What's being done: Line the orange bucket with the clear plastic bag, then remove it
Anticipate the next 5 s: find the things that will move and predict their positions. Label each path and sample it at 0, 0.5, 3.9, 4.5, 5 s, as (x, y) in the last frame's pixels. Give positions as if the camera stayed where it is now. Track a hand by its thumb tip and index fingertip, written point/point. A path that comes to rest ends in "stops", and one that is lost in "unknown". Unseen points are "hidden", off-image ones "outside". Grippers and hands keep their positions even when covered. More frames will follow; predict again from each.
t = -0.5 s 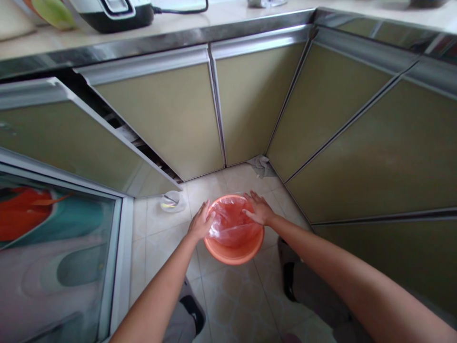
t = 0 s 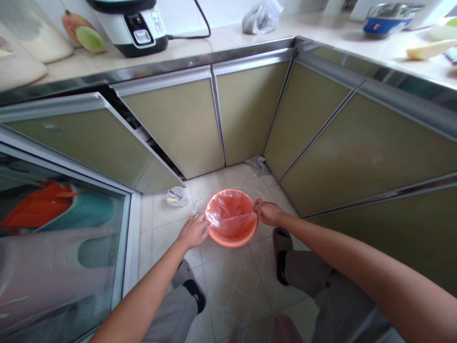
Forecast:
clear plastic bag: (231, 214) (230, 218) (228, 225) (230, 233) (230, 233)
left hand: (207, 229)/(210, 228) (204, 242)/(208, 244) (217, 259)/(220, 256) (208, 281)/(197, 238) (191, 207)/(165, 182)
right hand: (259, 215)/(254, 214) (265, 227)/(263, 229) unknown

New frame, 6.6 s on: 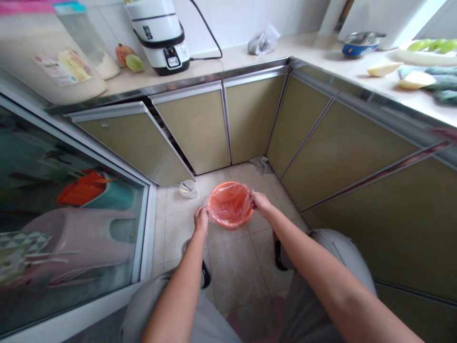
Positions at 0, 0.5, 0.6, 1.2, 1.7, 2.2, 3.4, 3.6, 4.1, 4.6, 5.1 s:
clear plastic bag: (229, 205) (229, 209) (229, 210) (251, 298) (238, 309) (233, 269) (233, 273) (233, 273) (233, 273) (235, 263) (231, 272)
left hand: (207, 208)/(207, 212) (208, 202)/(207, 204) (205, 202)/(205, 202) (170, 297)/(184, 265) (186, 264)/(192, 245) (199, 241)/(200, 238) outside/(128, 309) (107, 193)/(154, 221) (190, 196)/(192, 209) (208, 244)/(205, 242) (192, 232)/(194, 240)
right hand: (247, 193)/(250, 198) (246, 185)/(250, 191) (248, 184)/(251, 191) (339, 295)/(322, 303) (294, 271)/(289, 277) (265, 228)/(269, 232) (378, 243)/(331, 265) (273, 173)/(265, 205) (249, 195)/(257, 203) (260, 223)/(264, 228) (262, 230)/(265, 230)

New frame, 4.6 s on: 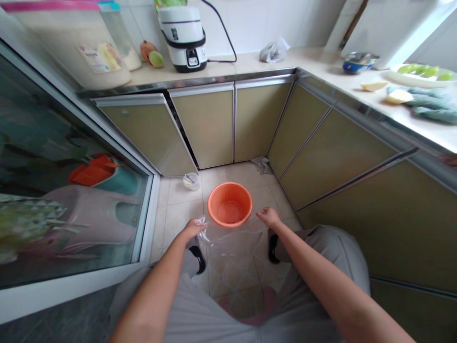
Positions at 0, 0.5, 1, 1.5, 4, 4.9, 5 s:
clear plastic bag: (232, 246) (231, 245) hidden (214, 198) (224, 190) (225, 195) (223, 197)
left hand: (209, 228)/(205, 226) (198, 211)/(198, 218) outside (220, 217)/(219, 222) (197, 187)/(198, 182) (203, 190)/(199, 187) (200, 191)/(192, 184)
right hand: (257, 213)/(261, 218) (260, 214)/(262, 214) outside/(292, 6) (247, 213)/(251, 208) unknown

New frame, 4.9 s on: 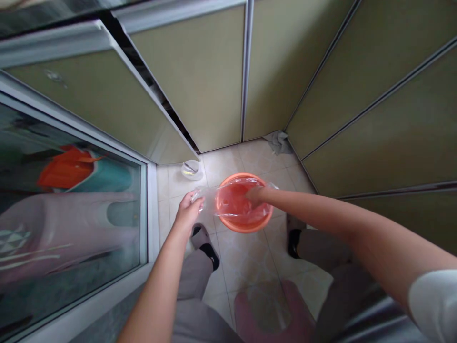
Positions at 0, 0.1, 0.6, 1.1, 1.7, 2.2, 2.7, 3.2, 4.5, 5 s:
left hand: (207, 198)/(201, 191) (202, 199)/(190, 189) (223, 214)/(232, 214) (224, 198)/(226, 182) (221, 193)/(216, 186) (216, 218)/(217, 217) (223, 234)/(225, 235) (226, 237)/(225, 235) (217, 187)/(219, 189) (221, 181)/(224, 179)

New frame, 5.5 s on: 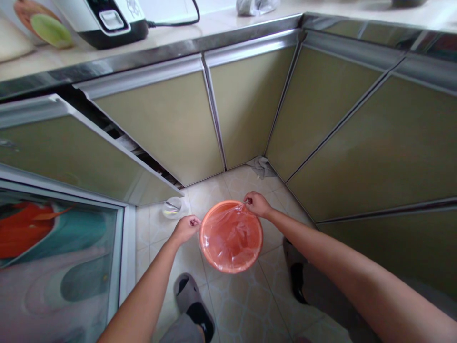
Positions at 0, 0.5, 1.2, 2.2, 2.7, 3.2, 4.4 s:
clear plastic bag: (231, 237) (230, 236) (231, 236) (240, 257) (238, 254) (240, 254) (243, 253)
right hand: (247, 204)/(244, 202) (242, 198)/(241, 198) (245, 238)/(245, 237) unknown

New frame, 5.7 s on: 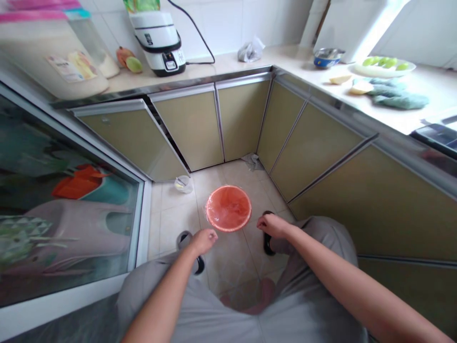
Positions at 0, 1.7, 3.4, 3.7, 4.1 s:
clear plastic bag: (228, 209) (225, 210) (219, 206) (219, 201) (216, 200)
left hand: (215, 241)/(216, 243) (202, 214)/(201, 215) (202, 203)/(200, 206) (199, 198)/(200, 199) (200, 196)/(199, 197)

